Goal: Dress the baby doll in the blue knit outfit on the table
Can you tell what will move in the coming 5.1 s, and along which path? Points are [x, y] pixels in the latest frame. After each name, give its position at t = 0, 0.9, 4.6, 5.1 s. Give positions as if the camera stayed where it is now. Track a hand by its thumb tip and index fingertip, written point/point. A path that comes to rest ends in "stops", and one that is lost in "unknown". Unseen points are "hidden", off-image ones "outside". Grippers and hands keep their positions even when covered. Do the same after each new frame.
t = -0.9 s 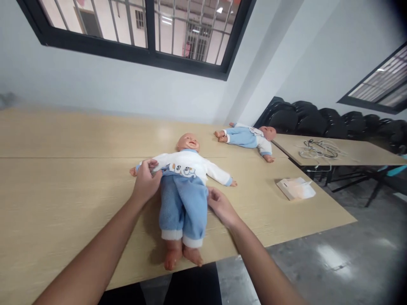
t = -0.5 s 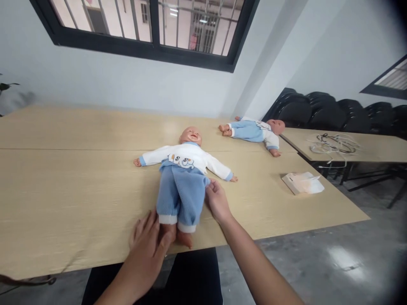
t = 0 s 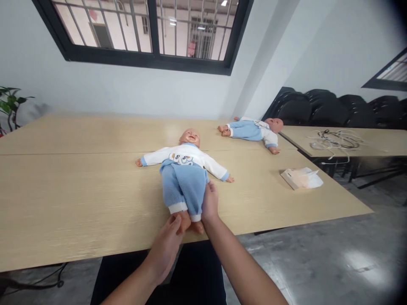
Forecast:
baby doll in blue overalls and white top: [185, 174] [186, 183] [188, 173] [188, 175]

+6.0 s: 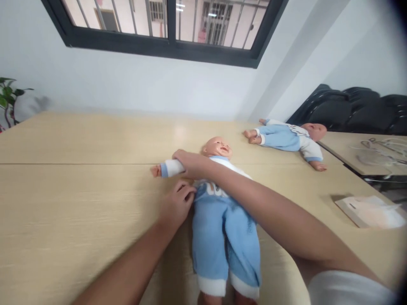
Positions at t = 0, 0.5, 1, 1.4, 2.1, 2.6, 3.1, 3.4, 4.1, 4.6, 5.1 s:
baby doll in blue overalls and white top: [221, 206] [224, 211] [227, 212] [226, 219] [220, 224] [220, 230] [220, 224] [220, 221] [220, 220] [221, 223] [222, 223]
left hand: [191, 190]/[195, 191] [189, 190]/[186, 188] [188, 191]/[190, 192] [186, 191]/[187, 193] [182, 190]/[180, 192] [184, 189]/[182, 190] [186, 189]/[183, 192] [194, 185]/[192, 198] [205, 199]/[186, 186] [211, 208]/[200, 221] [190, 193]/[189, 190]
right hand: [183, 174]/[175, 164] [205, 182]/[200, 155] [217, 173]/[206, 156] [208, 191]/[198, 189] [187, 187]/[193, 197] [202, 191]/[194, 186] [190, 184]/[198, 188] [192, 179]/[197, 184] [185, 189]/[193, 181] [189, 188]/[196, 182] [190, 176]/[194, 180]

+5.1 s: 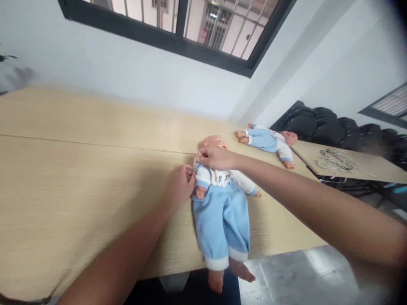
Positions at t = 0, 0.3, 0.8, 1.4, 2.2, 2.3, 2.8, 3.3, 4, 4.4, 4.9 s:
baby doll in blue overalls and white top: [219, 197] [218, 197] [220, 197] [220, 197] [225, 192] [223, 192] [220, 196] [216, 197] [218, 200] [226, 201] [225, 200]
left hand: [194, 175]/[192, 172] [189, 177]/[189, 176] [191, 179]/[193, 175] [205, 190]/[208, 179] [196, 191]/[200, 187] [189, 182]/[190, 177] [175, 164]/[175, 163] [165, 159]/[164, 158] [240, 189]/[238, 186] [250, 180]/[243, 182] [235, 178]/[240, 175]
right hand: [197, 160]/[199, 164] [197, 161]/[195, 162] [196, 169]/[203, 172] [199, 168]/[205, 166] unknown

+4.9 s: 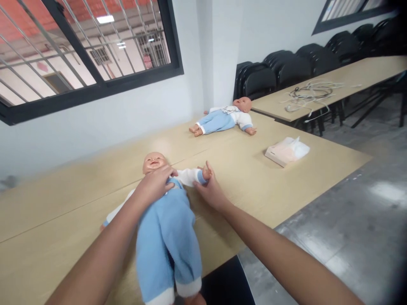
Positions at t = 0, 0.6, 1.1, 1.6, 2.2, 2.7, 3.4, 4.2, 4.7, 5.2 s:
baby doll in blue overalls and white top: [165, 212] [163, 210] [162, 208] [161, 206] [161, 206] [157, 208] [157, 210] [158, 213] [164, 219] [163, 209]
left hand: [172, 183]/[177, 177] [159, 183]/[157, 179] [162, 183]/[158, 175] [162, 183]/[165, 182] [157, 172]/[164, 173] [159, 178]/[158, 180] [158, 195]/[153, 184] [163, 194]/[160, 188] [180, 208]/[184, 208] [147, 165]/[143, 158]
right hand: [194, 179]/[208, 159] [182, 165]/[192, 148] [179, 171]/[181, 152] [179, 173]/[180, 152] [178, 181]/[165, 172] [169, 176]/[171, 184] [171, 175]/[172, 182] [177, 176]/[180, 183] [178, 166]/[179, 173] [177, 173]/[174, 179]

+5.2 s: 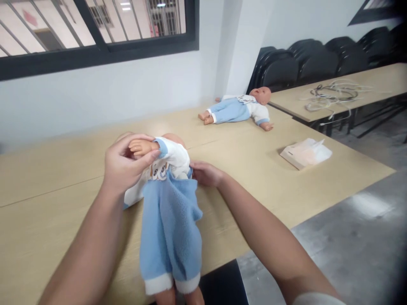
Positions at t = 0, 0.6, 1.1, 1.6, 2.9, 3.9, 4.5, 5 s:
baby doll in blue overalls and white top: [170, 202] [173, 199] [177, 203] [175, 206] [169, 205] [160, 235] [159, 251] [153, 241]
left hand: [159, 149]/[153, 141] [168, 154]/[163, 145] [193, 168]/[189, 157] [179, 161]/[176, 152] [177, 164]/[175, 156] [217, 226]/[225, 192] outside/[206, 268] [183, 268]/[186, 254]

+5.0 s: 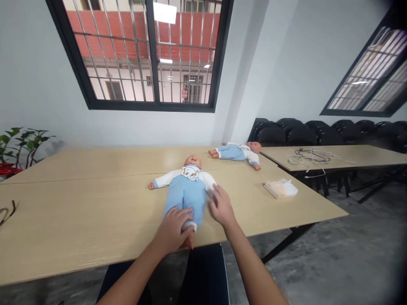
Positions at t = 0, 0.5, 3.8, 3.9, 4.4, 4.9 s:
baby doll in blue overalls and white top: [188, 190] [177, 183] [91, 155] stops
left hand: [192, 225]/[194, 220] [160, 204]/[160, 202] [188, 186]/[190, 188] stops
right hand: [210, 200]/[207, 190] [171, 209]/[171, 192] [220, 160]/[221, 161] [228, 157]/[229, 157] [245, 150]/[242, 150] [242, 150]/[243, 149]

